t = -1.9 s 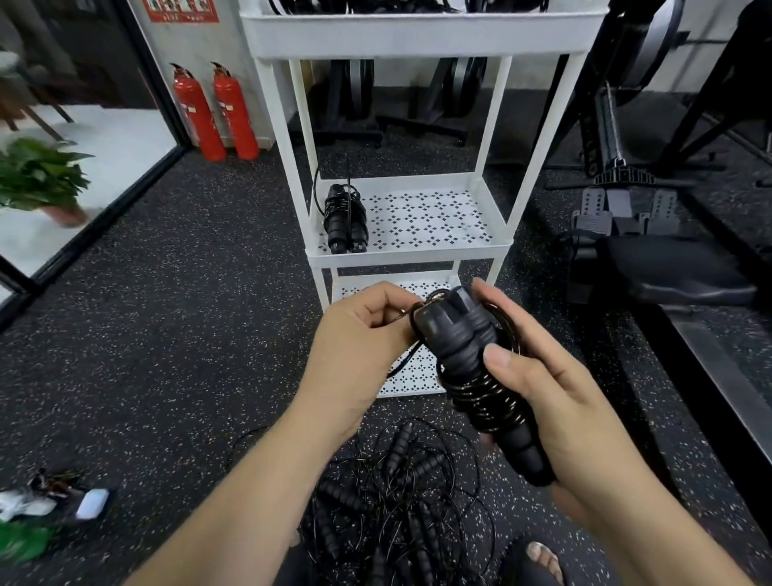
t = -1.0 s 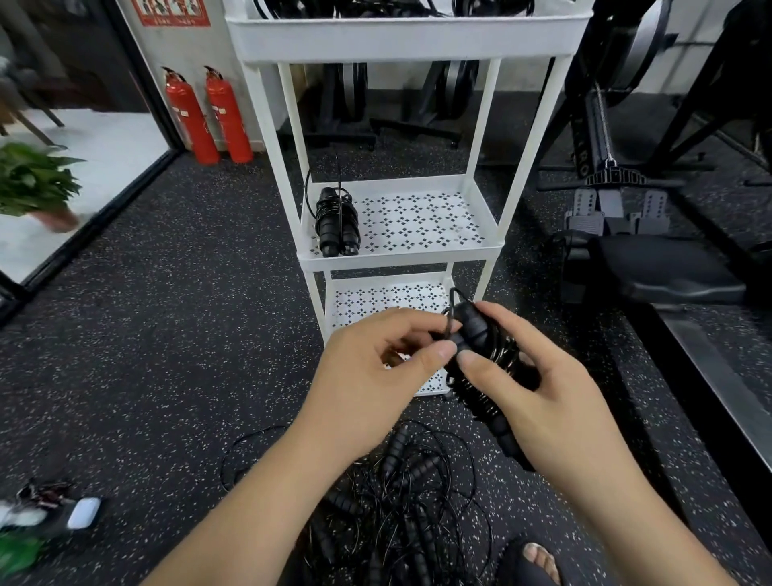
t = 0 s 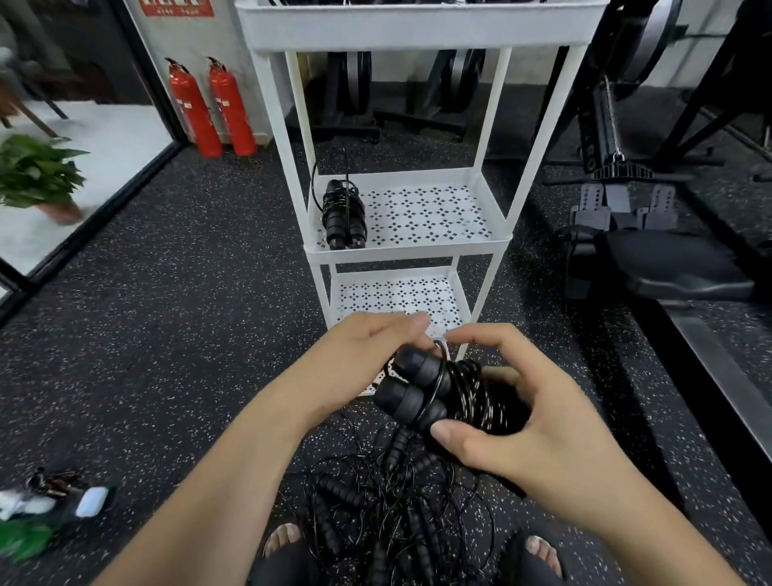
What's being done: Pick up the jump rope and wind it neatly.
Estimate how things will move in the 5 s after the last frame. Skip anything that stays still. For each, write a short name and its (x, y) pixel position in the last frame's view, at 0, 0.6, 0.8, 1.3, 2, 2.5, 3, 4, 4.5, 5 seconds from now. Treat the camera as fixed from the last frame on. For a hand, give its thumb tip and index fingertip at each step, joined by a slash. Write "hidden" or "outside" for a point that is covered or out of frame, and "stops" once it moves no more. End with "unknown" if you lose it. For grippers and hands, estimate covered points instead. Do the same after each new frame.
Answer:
wound black jump rope: (461, 401) (490, 375) (469, 374) (450, 347) (397, 265) (381, 198) (381, 210) (389, 212) stops
left hand: (428, 309)/(437, 355) (429, 289)/(452, 321) (449, 310)/(475, 323) (414, 287)/(441, 297) (355, 217)/(382, 237) (328, 256)/(321, 222) (355, 270)/(340, 235) (332, 259)/(341, 242) (399, 387)/(405, 383) (395, 458)/(390, 453)
right hand: (437, 439)/(449, 335) (483, 369)/(487, 309) (459, 355)/(466, 320) (430, 328)/(449, 313) (382, 256)/(394, 234) (369, 194)/(388, 194) (364, 198)/(400, 192) (403, 186)/(423, 175) (426, 375)/(425, 368) (451, 460)/(453, 461)

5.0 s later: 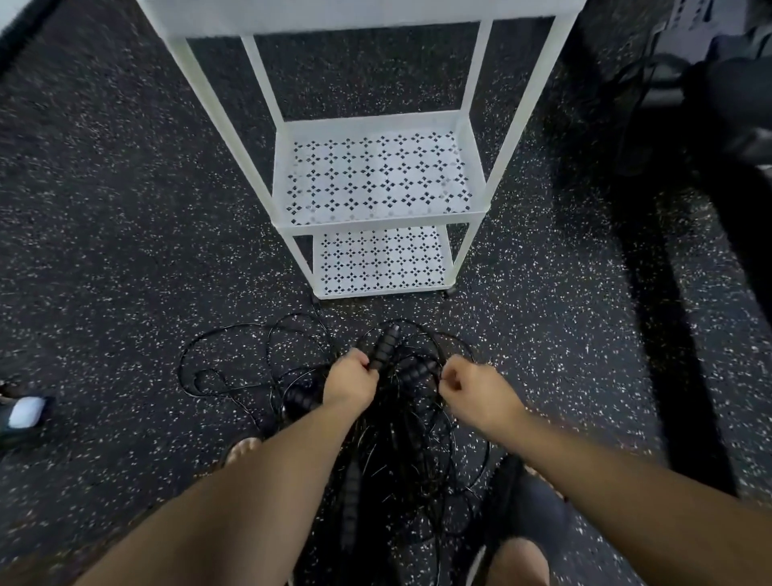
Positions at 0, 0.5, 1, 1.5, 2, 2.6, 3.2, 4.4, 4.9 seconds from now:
black jump rope with foam handles: (384, 350) (384, 349) (394, 362) (409, 346) (505, 263) (634, 12) (733, 183) hidden (691, 183)
left hand: (374, 372)/(369, 366) (380, 373)/(367, 369) (360, 396)/(371, 376) (383, 397)/(393, 347) (462, 370)/(474, 309) (309, 6)/(400, 32) (482, 252)/(539, 260) (535, 267)/(542, 323) (448, 200)/(494, 258)
right hand: (442, 380)/(445, 381) (447, 382)/(446, 382) (423, 348)/(432, 321) (407, 355)/(422, 367) (564, 181)/(553, 264) unknown

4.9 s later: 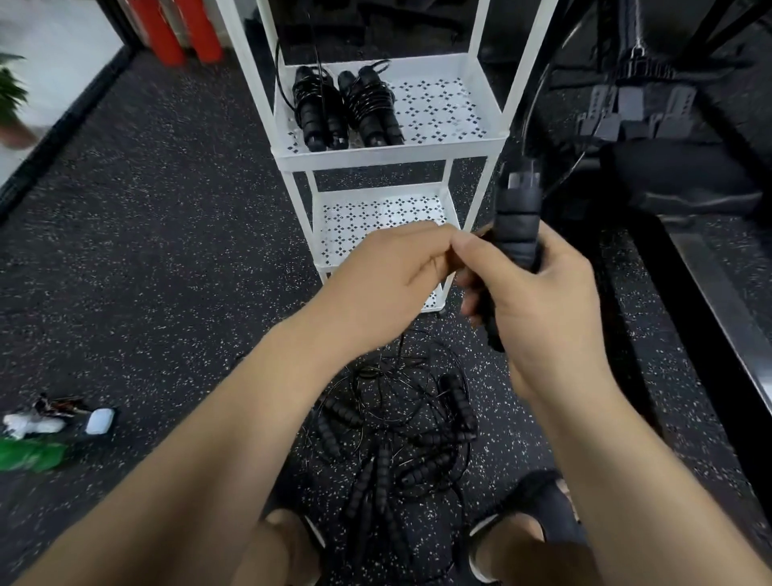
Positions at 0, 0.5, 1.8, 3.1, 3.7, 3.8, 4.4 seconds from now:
black jump rope with foam handles: (513, 254) (653, 186) (533, 250) (609, 241) (569, 243) (601, 236) (542, 255)
left hand: (436, 260)/(452, 279) (450, 261)/(453, 282) (469, 268)/(475, 289) (477, 291)/(482, 310) (491, 294)/(494, 302) (496, 308)/(492, 315) (470, 266)/(476, 289)
right hand: (464, 244)/(475, 249) (608, 144)/(616, 147) (479, 243)/(488, 250) (559, 201)/(578, 211) (504, 230)/(530, 229) (538, 208)/(562, 209) (489, 242)/(505, 250)

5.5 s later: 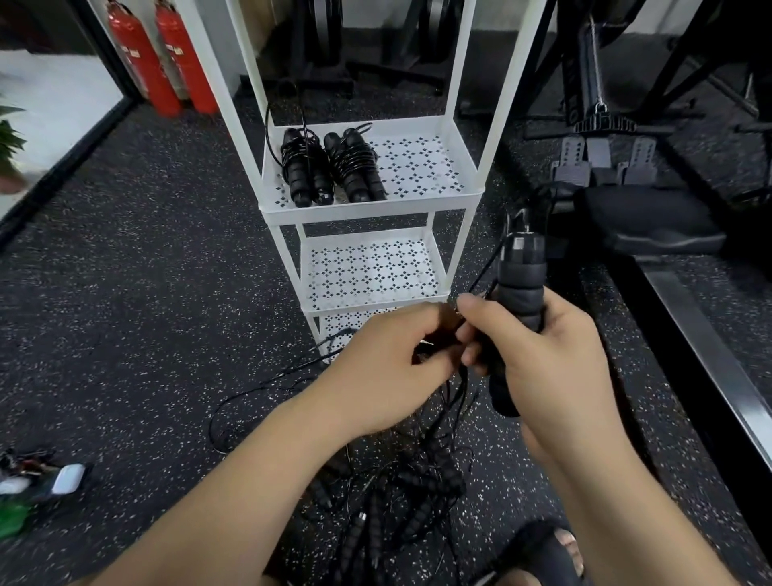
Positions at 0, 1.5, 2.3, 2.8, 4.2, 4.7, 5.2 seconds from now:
black jump rope with foam handles: (516, 317) (623, 295) (587, 302) (502, 324) (604, 297) (532, 308) (595, 296)
left hand: (456, 353)/(468, 361) (422, 310)/(425, 322) (406, 321)/(436, 322) (430, 326)/(446, 346) (469, 364)/(464, 382) (468, 338)/(474, 358) (481, 359)/(473, 378)
right hand: (466, 304)/(479, 316) (578, 251)/(589, 253) (541, 260)/(545, 262) (448, 301)/(456, 306) (557, 256)/(570, 260) (480, 297)/(493, 301) (546, 262)/(572, 272)

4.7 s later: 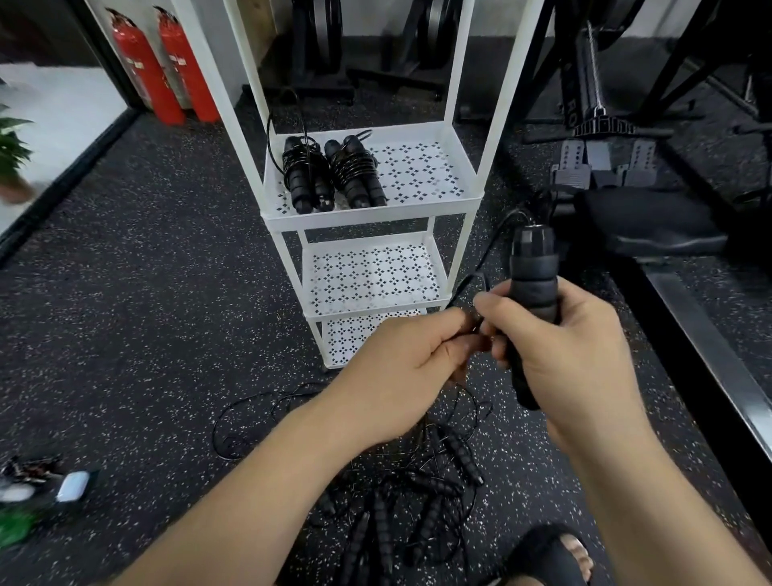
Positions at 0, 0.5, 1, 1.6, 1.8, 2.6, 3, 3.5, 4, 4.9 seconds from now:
black jump rope with foam handles: (532, 312) (594, 300) (531, 322) (567, 314) (525, 328) (516, 327) (584, 306) (598, 300) (525, 330) (562, 310)
left hand: (469, 342)/(475, 362) (482, 363)/(474, 382) (470, 330)/(467, 358) (477, 324)/(460, 366) (469, 328)/(477, 359) (467, 334)/(473, 355) (462, 316)/(479, 336) (474, 334)/(480, 352) (468, 337)/(472, 357) (475, 346)/(465, 368)
right hand: (480, 302)/(493, 305) (545, 265)/(571, 275) (480, 296)/(498, 311) (523, 272)/(521, 277) (467, 311)/(480, 310) (469, 311)/(482, 318) (541, 258)/(543, 264) (551, 262)/(568, 270) (478, 307)/(490, 313) (507, 281)/(527, 285)

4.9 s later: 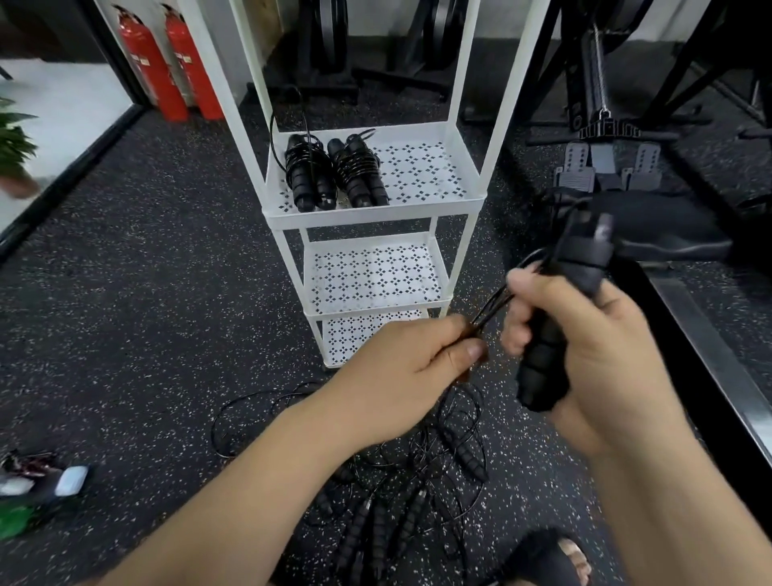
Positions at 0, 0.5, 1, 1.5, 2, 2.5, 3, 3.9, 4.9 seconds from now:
black jump rope with foam handles: (563, 312) (523, 332) (567, 314) (580, 309) (514, 330) (517, 329) (571, 312) (488, 353) (421, 360)
left hand: (475, 347)/(464, 369) (466, 329)/(463, 360) (465, 332)/(464, 363) (473, 344)/(455, 370) (462, 339)/(470, 358) (462, 330)/(465, 352) (464, 329)/(474, 347) (460, 315)/(440, 296) (346, 223)/(392, 249)
right hand: (508, 282)/(528, 286) (469, 308)/(486, 315) (518, 269)/(528, 273) (537, 261)/(557, 273) (465, 307)/(483, 320) (467, 301)/(485, 313) (527, 267)/(540, 275) (517, 274)/(483, 302) (405, 437)/(396, 354)

